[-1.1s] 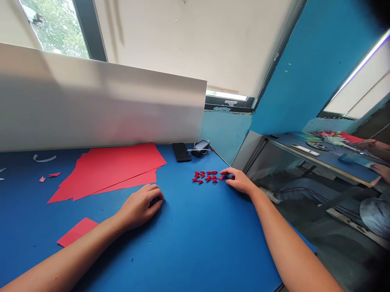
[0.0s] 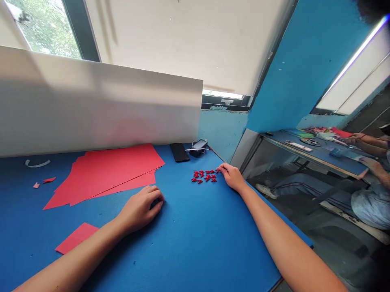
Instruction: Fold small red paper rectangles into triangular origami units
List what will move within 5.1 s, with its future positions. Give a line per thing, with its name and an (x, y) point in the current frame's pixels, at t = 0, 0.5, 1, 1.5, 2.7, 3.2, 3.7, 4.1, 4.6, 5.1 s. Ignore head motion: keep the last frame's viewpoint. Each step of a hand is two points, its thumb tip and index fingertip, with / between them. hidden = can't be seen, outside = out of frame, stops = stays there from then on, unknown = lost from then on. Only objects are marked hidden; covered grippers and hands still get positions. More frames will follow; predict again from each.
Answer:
right hand: (220, 168)/(217, 170) (223, 169)/(220, 171) (225, 175)/(219, 173) (224, 176)/(220, 176) (219, 170)/(216, 172) (220, 173)/(218, 173) (220, 174)/(220, 176) (224, 172)/(218, 172) (219, 171)/(215, 172) (220, 169)/(216, 170)

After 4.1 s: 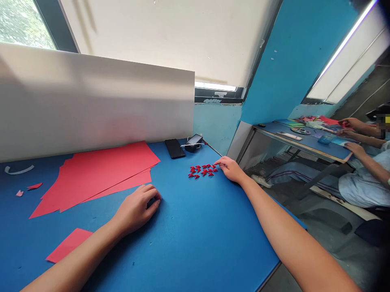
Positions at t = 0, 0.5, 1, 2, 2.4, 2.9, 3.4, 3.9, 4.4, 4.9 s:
right hand: (220, 166)/(214, 166) (215, 165)/(212, 166) (216, 163)/(212, 164) (206, 173)/(205, 173) (206, 174)/(204, 173) (209, 174)/(208, 173) (212, 174)/(213, 174) (207, 174)/(207, 172) (208, 170)/(208, 174) (207, 167)/(207, 168)

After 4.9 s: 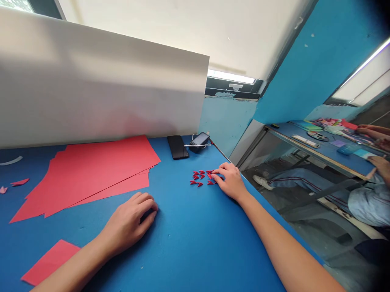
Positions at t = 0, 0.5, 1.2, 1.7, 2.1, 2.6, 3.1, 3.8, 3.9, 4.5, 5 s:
small red paper rectangle: (52, 264) (52, 264) (52, 264) (66, 260) (70, 264) (153, 197) (155, 186) (160, 186) stops
left hand: (154, 211)/(156, 214) (154, 212)/(156, 214) (158, 222)/(159, 224) (48, 290)/(42, 250) (72, 279)/(61, 267) (160, 198)/(156, 202) (161, 183)/(159, 187) (161, 184)/(158, 194) (161, 184)/(157, 195) stops
right hand: (213, 175)/(212, 175) (211, 176)/(209, 177) (215, 173)/(212, 172) (222, 171)/(219, 163) (225, 172)/(223, 164) (169, 206)/(156, 194) (162, 192)/(158, 192) (162, 185)/(164, 187) (162, 186)/(163, 189) (166, 183)/(164, 188) (165, 184)/(164, 188)

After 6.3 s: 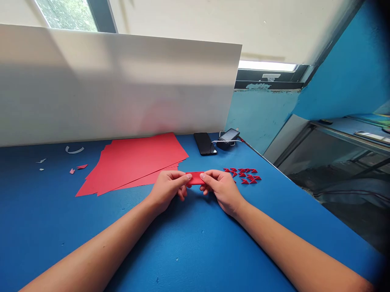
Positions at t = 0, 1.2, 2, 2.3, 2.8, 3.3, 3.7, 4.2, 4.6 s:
small red paper rectangle: (196, 178) (196, 178) (195, 178) (195, 178) (196, 182) (194, 188) (196, 181) stops
left hand: (193, 176)/(191, 186) (193, 175)/(191, 186) (193, 175)/(191, 186) (193, 175)/(191, 186) (195, 179)/(194, 185) (197, 181)/(196, 186) (196, 177)/(198, 183) stops
right hand: (200, 174)/(199, 179) (201, 174)/(199, 178) (201, 173)/(199, 179) (201, 173)/(199, 178) (201, 175)/(201, 182) (197, 181)/(198, 186) (195, 181)/(195, 184) (195, 181)/(196, 184) (195, 181)/(196, 187)

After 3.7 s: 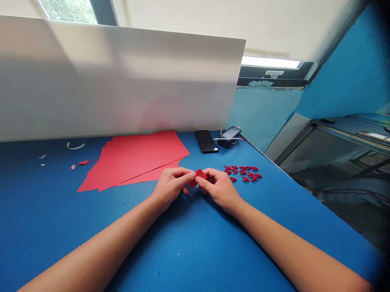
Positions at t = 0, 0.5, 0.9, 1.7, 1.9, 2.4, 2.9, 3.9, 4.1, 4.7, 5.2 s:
small red paper rectangle: (197, 178) (196, 175) (198, 176) (197, 176) (196, 175) (196, 175) (197, 173) (192, 169) (198, 171) (197, 174) (198, 183)
left hand: (197, 174)/(199, 180) (194, 171)/(198, 175) (195, 171)/(198, 177) (197, 172)/(199, 179) (194, 170)/(196, 176) (194, 170)/(196, 176) (195, 169)/(197, 176) (190, 166)/(192, 170) (194, 169)/(196, 175) (200, 178)/(198, 179) (200, 178)/(198, 181)
right hand: (196, 178)/(196, 181) (197, 178)/(197, 181) (196, 178)/(197, 184) (199, 174)/(199, 180) (201, 172)/(200, 178) (203, 170)/(202, 177) (197, 176)/(197, 183) (192, 182)/(194, 185) (193, 180)/(196, 188) (203, 170)/(199, 172) (200, 178)/(198, 183)

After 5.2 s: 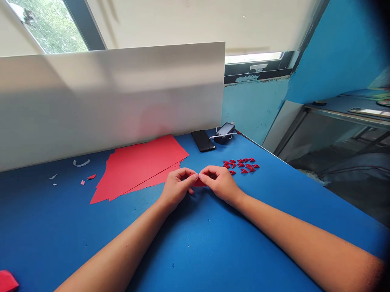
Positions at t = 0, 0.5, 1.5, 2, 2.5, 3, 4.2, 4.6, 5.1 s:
small red paper rectangle: (199, 180) (198, 181) (188, 174) (182, 167) (183, 174) (197, 166) (190, 170) (186, 165) (188, 167)
left hand: (200, 175)/(199, 179) (193, 172)/(193, 175) (183, 164)/(184, 170) (177, 160)/(176, 169) (182, 162)/(181, 171) (192, 172)/(192, 168) (186, 168)/(191, 170) (184, 164)/(185, 172) (185, 166)/(183, 165)
right hand: (200, 176)/(199, 180) (201, 174)/(202, 179) (189, 165)/(195, 170) (188, 171)/(183, 161) (184, 176)/(180, 169) (192, 164)/(194, 157) (190, 160)/(190, 156) (189, 164)/(191, 156) (190, 165)/(190, 159)

